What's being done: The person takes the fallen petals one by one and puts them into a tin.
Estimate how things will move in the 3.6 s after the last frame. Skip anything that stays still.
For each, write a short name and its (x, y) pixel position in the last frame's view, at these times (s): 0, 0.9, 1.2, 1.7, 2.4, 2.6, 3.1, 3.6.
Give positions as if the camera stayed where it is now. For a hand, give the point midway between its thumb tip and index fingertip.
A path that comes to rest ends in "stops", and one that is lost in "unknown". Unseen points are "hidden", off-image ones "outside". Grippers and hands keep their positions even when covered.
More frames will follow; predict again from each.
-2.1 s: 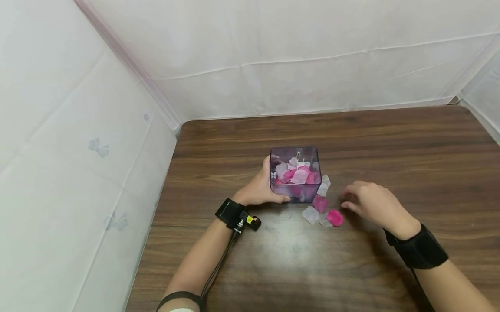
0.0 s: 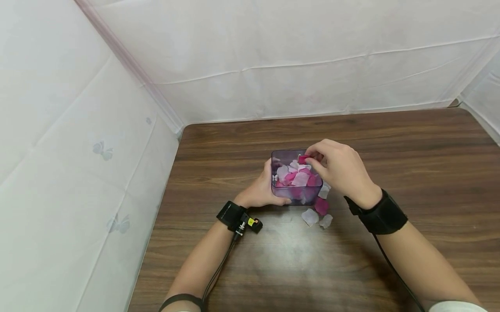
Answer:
white petal: (323, 192) (323, 192) (323, 192) (325, 185) (325, 159) (313, 156) (288, 180) (288, 180)
right hand: (303, 160) (328, 181) (321, 181) (329, 176) (328, 159) (316, 158) (293, 163) unknown

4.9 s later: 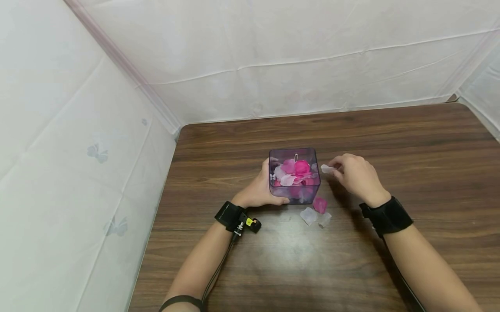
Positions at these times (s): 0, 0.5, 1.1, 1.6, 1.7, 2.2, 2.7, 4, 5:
white petal: (327, 169) (320, 152) hidden hidden hidden hidden hidden hidden hidden
dark pink petal: (320, 205) (320, 205) (320, 205) (320, 205) (320, 205) (318, 203) (324, 205) (294, 169) (277, 171)
right hand: (327, 169) (320, 154) (293, 166) (321, 170) (328, 176) (315, 204) (323, 201) (292, 164) (321, 214)

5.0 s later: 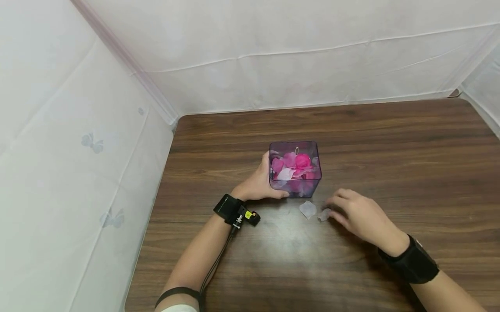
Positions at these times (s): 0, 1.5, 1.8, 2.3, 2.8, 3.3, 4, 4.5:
small white petal: (324, 214) (312, 156) (305, 162) (305, 162) (305, 162) (305, 162) (305, 162) hidden
pale lilac petal: (308, 209) (308, 209) (308, 209) (308, 209) (307, 210) (309, 213) (337, 162) hidden
right hand: (322, 209) (310, 159) (306, 157) (319, 174) (304, 213) (305, 214) (334, 168) unknown

